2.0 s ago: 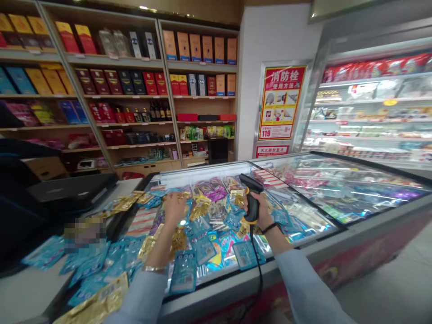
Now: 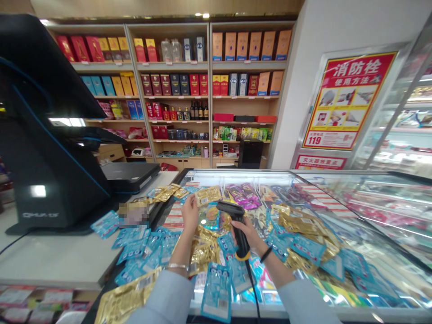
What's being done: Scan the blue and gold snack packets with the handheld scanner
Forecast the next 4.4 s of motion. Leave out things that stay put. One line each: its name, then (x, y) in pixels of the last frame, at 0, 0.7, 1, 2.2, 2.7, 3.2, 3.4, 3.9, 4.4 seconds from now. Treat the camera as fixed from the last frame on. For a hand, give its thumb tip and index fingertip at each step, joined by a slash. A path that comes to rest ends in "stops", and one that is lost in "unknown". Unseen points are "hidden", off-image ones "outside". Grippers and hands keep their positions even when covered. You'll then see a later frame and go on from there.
black and yellow barcode scanner: (237, 226) (239, 226) (246, 218) (365, 269) (369, 266) (302, 231) (257, 216) (255, 220) (250, 226)
gold snack packet: (208, 195) (202, 195) (198, 187) (295, 219) (297, 217) (299, 219) stops
gold snack packet: (234, 215) (234, 215) (234, 215) (234, 215) (234, 215) (234, 215) (236, 217) (224, 208) (222, 205)
left hand: (195, 199)/(196, 195) (190, 201)/(191, 194) (189, 196)/(190, 190) (291, 235)/(278, 215) (291, 230)/(279, 211) (230, 211)/(224, 201) (231, 221)/(222, 215) (216, 212)/(215, 206) unknown
right hand: (230, 221)/(232, 223) (234, 219)/(235, 221) (243, 212)/(241, 218) (360, 257)/(349, 258) (364, 259)/(355, 262) (297, 223)/(294, 227) (252, 210)/(253, 214) (249, 213)/(249, 218) (245, 219)/(244, 222)

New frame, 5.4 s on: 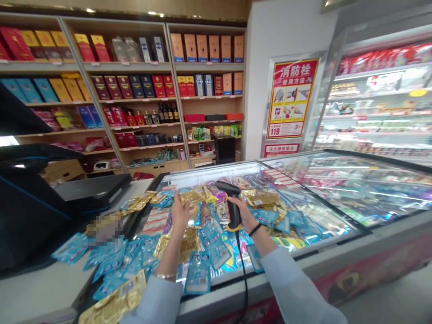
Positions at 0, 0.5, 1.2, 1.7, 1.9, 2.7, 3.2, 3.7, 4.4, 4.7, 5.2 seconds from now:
black and yellow barcode scanner: (232, 203) (290, 208) (299, 212) (299, 214) (298, 213) (298, 213) (306, 212) (248, 200) (201, 218) stops
gold snack packet: (193, 196) (245, 190) (262, 201) (263, 201) (263, 205) (266, 202) (265, 210) stops
left hand: (188, 201)/(181, 190) (235, 194)/(230, 183) (255, 211)/(248, 200) (257, 211)/(248, 199) (265, 215)/(248, 199) (273, 220)/(253, 199) (256, 206)/(242, 196) (179, 197)/(180, 195) (161, 210)/(160, 208) stops
right hand: (228, 199)/(229, 203) (286, 200)/(283, 203) (296, 206)/(294, 210) (296, 206)/(292, 208) (296, 206)/(292, 209) (296, 206)/(293, 209) (304, 208)/(299, 208) (245, 196)/(243, 198) (196, 213)/(198, 217) (198, 212)/(200, 217) (198, 211)/(201, 220)

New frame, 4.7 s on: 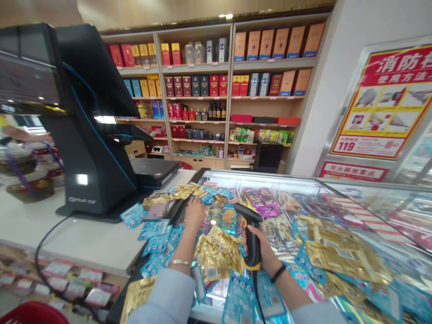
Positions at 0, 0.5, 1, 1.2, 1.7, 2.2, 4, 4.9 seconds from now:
black and yellow barcode scanner: (252, 235) (252, 233) (256, 231) (256, 229) (254, 231) (255, 231) outside outside
gold snack packet: hidden hidden (213, 201) (211, 210) (206, 213) (205, 198) (343, 246) (339, 248)
left hand: (201, 203)/(202, 198) (200, 205)/(202, 200) (213, 203)/(213, 206) (207, 204)/(206, 201) (200, 218)/(193, 209) (201, 198)/(196, 195) (334, 252)/(319, 231) (339, 247)/(318, 225)
right hand: (247, 224)/(246, 229) (247, 223)/(246, 233) (251, 221)/(248, 228) (252, 221)/(249, 226) (249, 222)/(247, 227) (250, 224)/(248, 229) outside/(423, 296) outside

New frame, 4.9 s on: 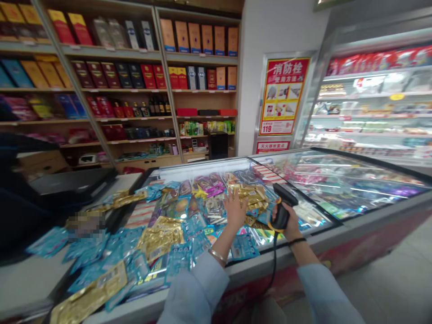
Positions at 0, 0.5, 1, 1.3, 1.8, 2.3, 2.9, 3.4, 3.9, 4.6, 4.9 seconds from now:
black and yellow barcode scanner: (282, 207) (247, 191) (188, 203) (185, 208) (189, 206) (186, 210) (184, 211) (185, 211) (185, 210) (184, 210) (197, 203)
gold snack packet: hidden hidden (129, 201) (128, 200) (143, 202) (146, 197) (158, 202) (155, 197) (155, 196) (153, 197) (153, 190)
left hand: (245, 198)/(236, 189) (179, 175)/(178, 171) (138, 206)/(137, 204) (135, 211)/(138, 207) (138, 205)/(132, 206) (135, 204)/(138, 200) (152, 210)/(148, 206) (151, 202)/(148, 199) (153, 201)/(149, 198) (151, 199)/(146, 195) (152, 192)/(148, 189)
right hand: (281, 203)/(278, 205) (244, 189)/(241, 191) (184, 197)/(186, 205) (180, 202)/(182, 209) (184, 201)/(186, 209) (179, 206)/(183, 211) (176, 210)/(180, 210) (177, 210)/(182, 215) (177, 209)/(182, 213) (176, 209)/(179, 210) (192, 200)/(192, 202)

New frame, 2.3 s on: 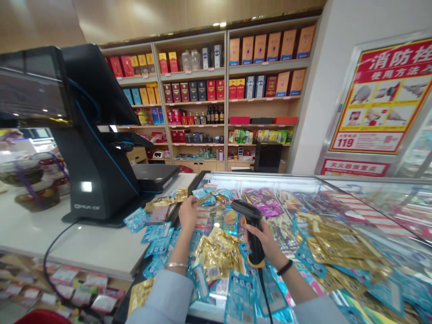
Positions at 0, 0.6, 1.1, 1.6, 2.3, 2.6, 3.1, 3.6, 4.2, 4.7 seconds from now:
black and yellow barcode scanner: (252, 231) (251, 232) (252, 232) (251, 231) (250, 231) (276, 231) (420, 285) outside outside outside
gold snack packet: (205, 199) (213, 207) (213, 201) (213, 201) (212, 201) (216, 195) (313, 225) (333, 232) stops
left hand: (195, 203)/(197, 200) (207, 213)/(204, 208) (209, 205)/(206, 201) (210, 205)/(207, 200) (210, 203)/(205, 196) (214, 197)/(209, 192) (306, 221)/(295, 215) (321, 232)/(305, 217) (327, 232)/(304, 216) (317, 224)/(304, 215)
right hand: (246, 224)/(247, 230) (242, 228)/(244, 228) (243, 228)/(246, 235) (243, 227)/(246, 233) (243, 227)/(243, 228) (271, 225)/(267, 227) (421, 270)/(396, 263) outside/(409, 285) outside/(410, 285) (431, 288)/(406, 281)

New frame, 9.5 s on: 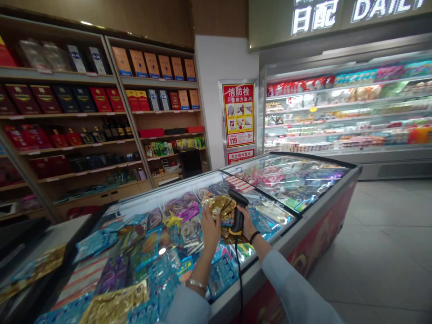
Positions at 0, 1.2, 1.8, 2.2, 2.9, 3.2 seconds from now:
black and yellow barcode scanner: (238, 211) (242, 209) (158, 236) (152, 251) stops
left hand: (217, 214)/(208, 204) (205, 225)/(193, 213) (103, 259)/(98, 257) (88, 270)/(97, 256) (93, 262)/(84, 257) (93, 262)/(83, 252)
right hand: (236, 206)/(235, 211) (241, 203)/(236, 206) (151, 228)/(155, 235) (142, 245)/(146, 251) stops

